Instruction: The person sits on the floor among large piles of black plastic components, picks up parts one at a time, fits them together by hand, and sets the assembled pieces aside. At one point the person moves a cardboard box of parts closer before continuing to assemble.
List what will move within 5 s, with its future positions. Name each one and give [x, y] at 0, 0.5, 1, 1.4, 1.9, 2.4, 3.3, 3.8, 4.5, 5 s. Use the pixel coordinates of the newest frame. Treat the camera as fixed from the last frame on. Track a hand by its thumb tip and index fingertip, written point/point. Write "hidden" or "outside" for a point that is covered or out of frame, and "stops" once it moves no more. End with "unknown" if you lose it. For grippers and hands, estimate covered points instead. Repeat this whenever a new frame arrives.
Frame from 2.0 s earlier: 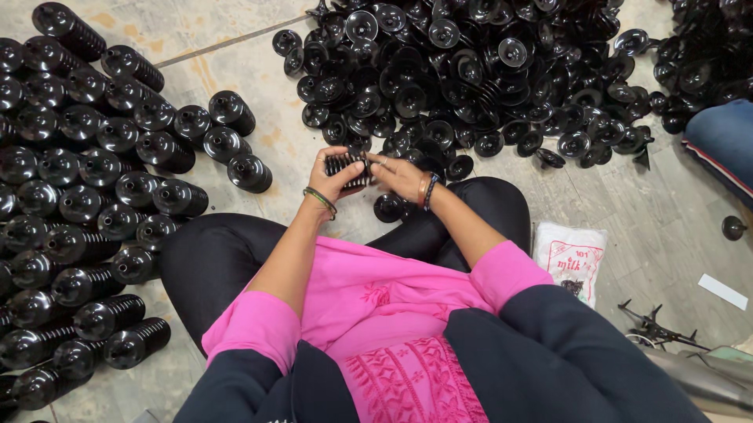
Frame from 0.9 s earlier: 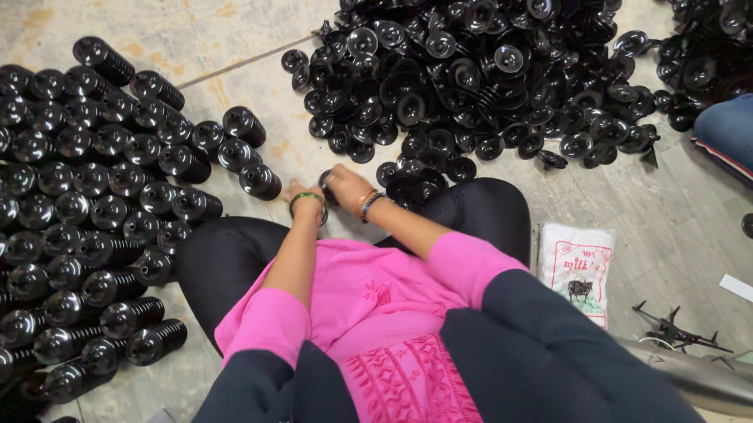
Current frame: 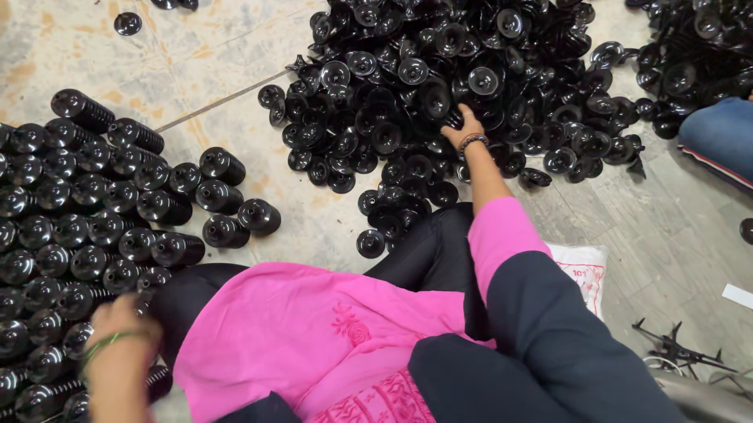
stack of black plastic discs: [448, 116] [420, 130] [312, 222] [302, 203] [313, 212] [319, 215] [322, 209] [317, 208] stops
short stack of black plastic discs: hidden hidden hidden hidden hidden hidden hidden [370, 165] [349, 184] [341, 193]
left hand: [157, 320]/[141, 292] [190, 382]/[145, 321] [288, 222]/[283, 198] [290, 189]/[295, 185] [305, 188]/[310, 188] [314, 197]/[316, 190] [337, 209]/[320, 194] [327, 200]/[312, 192] [326, 201]/[318, 189] [327, 206]/[316, 188]
right hand: [433, 125]/[457, 94] [415, 147]/[425, 111] [316, 245]/[316, 199] [380, 143]/[387, 120] [390, 132]/[390, 118] [351, 211]/[331, 188] [337, 179]/[339, 174] [357, 175]/[362, 139] [349, 198]/[358, 177] [354, 207]/[348, 174]

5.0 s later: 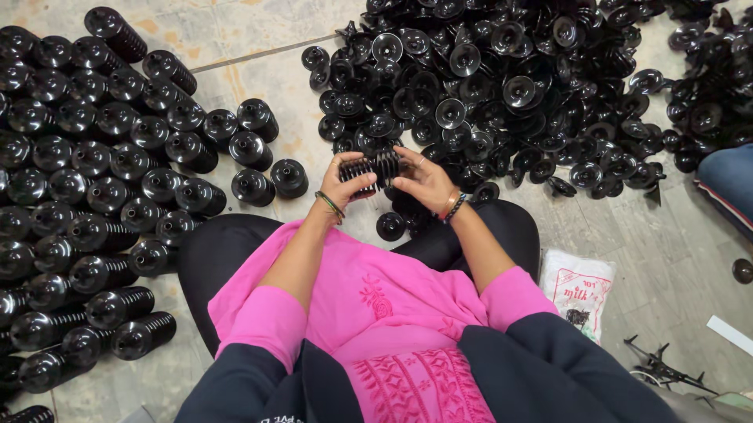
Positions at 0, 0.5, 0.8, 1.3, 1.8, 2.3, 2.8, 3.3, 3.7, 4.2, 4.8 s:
stack of black plastic discs: [358, 175] [369, 193] [366, 203] [372, 210] [378, 196] [382, 194] [375, 190] [361, 190] [354, 209] [294, 162] [260, 154]
stack of black plastic discs: hidden hidden hidden hidden hidden hidden hidden hidden hidden [408, 183] [343, 210]
left hand: [372, 177]/[360, 158] [381, 198]/[370, 166] [373, 228]/[362, 182] [383, 236]/[378, 194] [384, 221]/[379, 183] [387, 217]/[384, 179] [389, 206]/[375, 169] [385, 205]/[361, 165] [372, 199]/[361, 206] [283, 131]/[291, 142] [349, 188]/[355, 183]
right hand: [399, 183]/[397, 149] [387, 185]/[382, 181] [379, 211]/[379, 186] [368, 225]/[372, 192] [368, 215]/[381, 183] [369, 210]/[386, 174] [391, 183]/[413, 153] [356, 205]/[354, 189] [359, 201]/[358, 185] [407, 181]/[410, 165] [357, 189]/[354, 186]

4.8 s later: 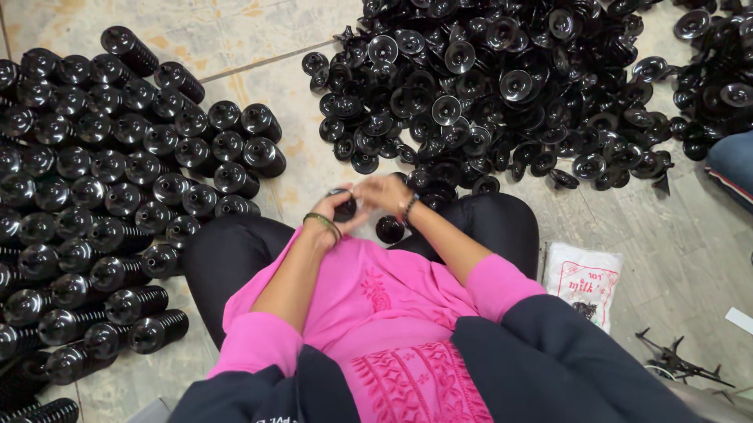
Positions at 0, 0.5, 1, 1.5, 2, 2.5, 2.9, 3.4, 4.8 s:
stack of black plastic discs: [342, 207] [337, 195] [337, 183] [340, 181] [358, 198] [351, 180] [356, 186] [342, 177] [359, 182]
black plastic disc: hidden [368, 177] [347, 181] hidden hidden hidden hidden hidden hidden
black plastic disc: hidden hidden hidden [357, 157] [362, 195] hidden hidden hidden hidden
black plastic disc: hidden hidden hidden hidden hidden [377, 151] [364, 183] hidden hidden
left hand: [347, 185]/[353, 181] [321, 163]/[334, 171] [343, 163]/[337, 166] [331, 150]/[341, 164] [358, 165]/[362, 174] [345, 151]/[352, 160] [357, 159]/[363, 167] [339, 150]/[336, 156] [368, 168]/[361, 166]
right hand: [354, 186]/[352, 183] [357, 172]/[356, 166] [336, 171]/[333, 168] [359, 155]/[362, 136] [359, 181]/[353, 175] [381, 159]/[386, 139] [364, 178]/[360, 165] [380, 119]/[381, 112] [371, 170]/[369, 167]

